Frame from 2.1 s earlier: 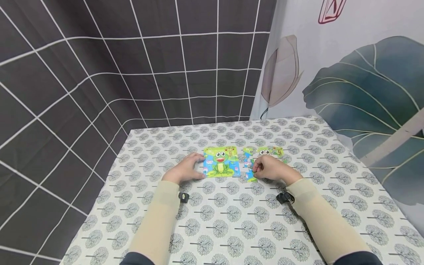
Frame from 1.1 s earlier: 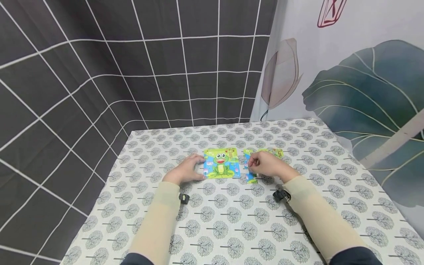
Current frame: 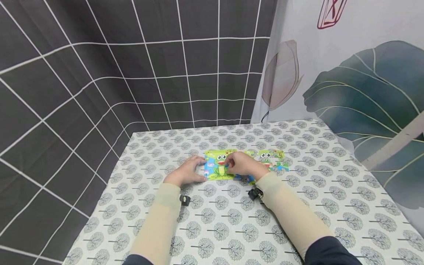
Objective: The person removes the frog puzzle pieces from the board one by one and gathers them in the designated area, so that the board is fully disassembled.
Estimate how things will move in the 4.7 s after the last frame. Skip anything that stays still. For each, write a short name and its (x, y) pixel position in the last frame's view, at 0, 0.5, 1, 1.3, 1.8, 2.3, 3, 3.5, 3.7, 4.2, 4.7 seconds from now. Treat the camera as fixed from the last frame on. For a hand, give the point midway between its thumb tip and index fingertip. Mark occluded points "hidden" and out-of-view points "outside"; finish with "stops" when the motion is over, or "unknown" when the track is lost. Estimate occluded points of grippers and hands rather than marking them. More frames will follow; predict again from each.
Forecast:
green frog-belly puzzle piece: (222, 174) (222, 173) (222, 174) (222, 174) (222, 173) (223, 171) (223, 171) (224, 169) (228, 169) (243, 170) (258, 174)
right hand: (228, 170) (226, 173) (227, 174) (227, 174) (227, 173) (230, 172) (231, 171) (233, 168) (237, 168) (252, 170) (267, 175)

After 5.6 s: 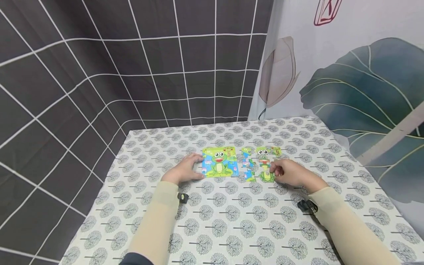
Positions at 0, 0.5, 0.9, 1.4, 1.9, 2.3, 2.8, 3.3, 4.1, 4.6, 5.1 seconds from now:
right hand: (277, 177) (277, 177) (276, 177) (269, 173) (247, 165) (237, 166) stops

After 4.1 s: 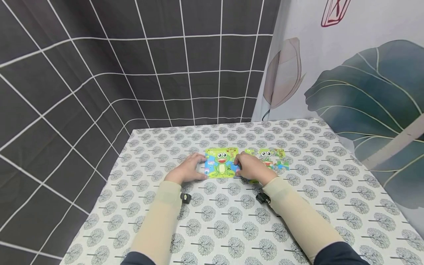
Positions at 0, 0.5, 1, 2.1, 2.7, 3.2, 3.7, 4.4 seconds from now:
blue corner puzzle piece with frog leg: (234, 170) (232, 168) (231, 167) (252, 166) (267, 168) (281, 171) (287, 177) (286, 178)
right hand: (238, 171) (237, 171) (237, 168) (258, 167) (273, 169) (287, 172) (295, 176) (294, 176)

